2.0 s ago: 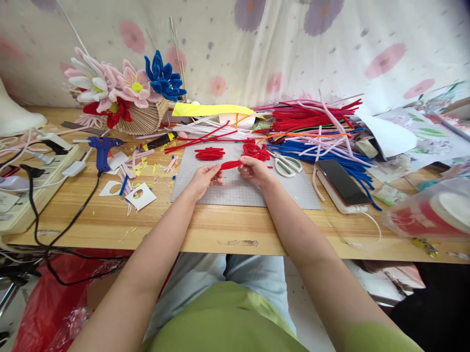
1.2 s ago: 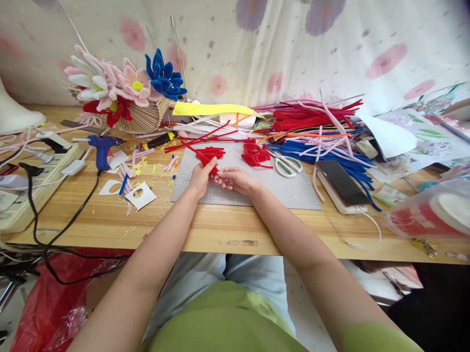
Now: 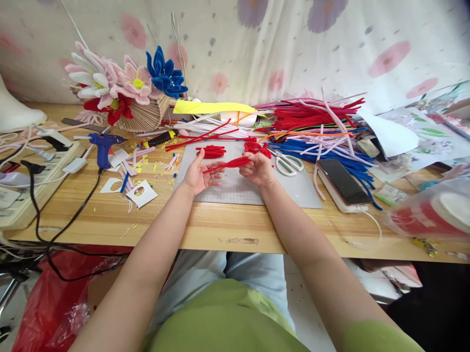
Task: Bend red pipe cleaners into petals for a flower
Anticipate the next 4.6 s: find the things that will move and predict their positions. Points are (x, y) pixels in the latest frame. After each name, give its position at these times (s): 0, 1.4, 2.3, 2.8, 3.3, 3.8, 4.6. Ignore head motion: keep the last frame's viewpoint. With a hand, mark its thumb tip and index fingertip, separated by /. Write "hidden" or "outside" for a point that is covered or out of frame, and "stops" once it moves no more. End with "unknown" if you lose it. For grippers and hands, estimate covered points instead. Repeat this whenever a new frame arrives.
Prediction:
red pipe cleaner petal: (234, 163) (228, 167) (231, 155) (232, 154) (230, 159) stops
left hand: (206, 147)/(222, 164) (233, 170)/(230, 175) (229, 167)/(229, 171) (228, 162)/(226, 170) (228, 168)/(226, 174) stops
right hand: (247, 155)/(252, 162) (220, 157)/(230, 173) (225, 157)/(229, 164) (225, 156)/(226, 163) (222, 159)/(229, 166) (225, 159)/(225, 166) (224, 158)/(223, 168)

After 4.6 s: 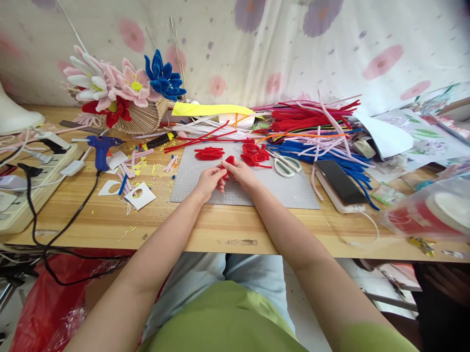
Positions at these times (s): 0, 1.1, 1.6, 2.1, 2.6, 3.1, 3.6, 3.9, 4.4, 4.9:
red pipe cleaner petal: (229, 161) (223, 160) (210, 168) (213, 170) (210, 171) (217, 169) (227, 171) (227, 162) (231, 168) (233, 170)
left hand: (229, 169)/(226, 177) (228, 168)/(226, 171) (214, 160)/(209, 167) (218, 160)/(209, 166) (217, 165)/(210, 168) (213, 157)/(210, 169) (224, 172)/(212, 177) (223, 168)/(216, 166) (223, 176)/(221, 172) (223, 178)/(224, 180)
right hand: (222, 160)/(221, 170) (224, 158)/(225, 169) (214, 175)/(213, 180) (216, 176)/(218, 180) (213, 177)/(214, 179) (227, 170)/(228, 176) (236, 166)/(237, 172) (237, 159)/(239, 167) stops

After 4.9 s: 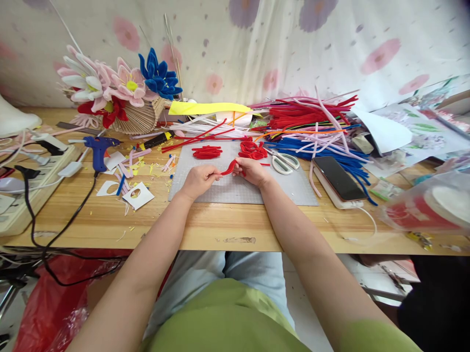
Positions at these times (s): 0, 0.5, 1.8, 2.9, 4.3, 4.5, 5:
red pipe cleaner petal: (230, 168) (228, 168) (211, 168) (217, 166) stops
left hand: (220, 176)/(221, 179) (226, 178)/(225, 169) (218, 165)/(209, 165) (217, 168)/(210, 163) (215, 169)/(216, 169) stops
right hand: (234, 158)/(238, 168) (232, 161)/(235, 170) (216, 178)/(216, 179) (220, 172)/(220, 172) stops

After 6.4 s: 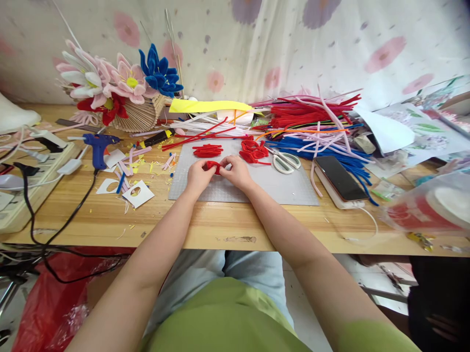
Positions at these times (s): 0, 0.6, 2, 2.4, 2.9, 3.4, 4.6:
left hand: (216, 167)/(216, 167) (215, 158)/(214, 160) (216, 151)/(211, 163) (213, 146)/(213, 161) (207, 147)/(206, 162) (213, 162)/(208, 164) (205, 158)/(204, 164)
right hand: (221, 169)/(220, 169) (214, 176)/(212, 171) (216, 167)/(217, 174) (212, 159)/(210, 166) (212, 163)/(210, 169) (212, 176)/(215, 177) (215, 177)/(215, 178)

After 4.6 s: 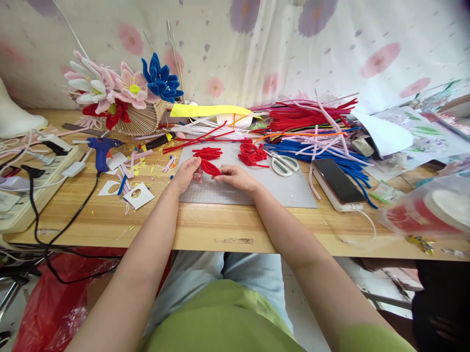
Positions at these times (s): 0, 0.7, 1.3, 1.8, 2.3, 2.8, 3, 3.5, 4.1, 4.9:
left hand: (204, 161)/(203, 167) (214, 171)/(207, 170) (216, 170)/(213, 165) (214, 168)/(209, 169) (213, 168)/(210, 165) (210, 168)/(208, 166) (213, 166)/(210, 164) (214, 165)/(210, 168) (213, 166)/(210, 166) (216, 166)/(212, 171)

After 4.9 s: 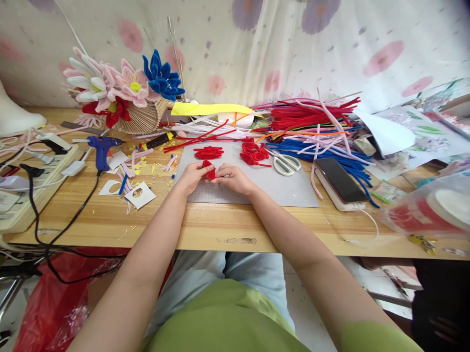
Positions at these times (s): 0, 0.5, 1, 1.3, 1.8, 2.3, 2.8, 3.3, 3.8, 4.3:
red pipe cleaner petal: (209, 171) (212, 167) (208, 166) (208, 162) (213, 165) (254, 150) hidden hidden hidden hidden
bunch of red pipe cleaner petals: (251, 152) (251, 152) (251, 152) (251, 152) (251, 152) (251, 152) (249, 155) (232, 141) (231, 147) (230, 145)
left hand: (219, 165)/(213, 170) (216, 161)/(213, 167) (215, 159)/(215, 166) (214, 157)/(211, 164) (186, 146)/(195, 155) (194, 154)/(198, 158) (198, 156)/(202, 161) (198, 156)/(201, 160) (194, 156)/(197, 158) (192, 149)/(192, 140)
right hand: (209, 181)/(209, 183) (213, 177)/(215, 180) (210, 175)/(210, 179) (211, 173)/(211, 177) (221, 175)/(218, 175) (262, 157)/(261, 156) (255, 166)/(254, 166) (230, 149)/(232, 151) (234, 152)/(237, 153) (233, 161)/(231, 166)

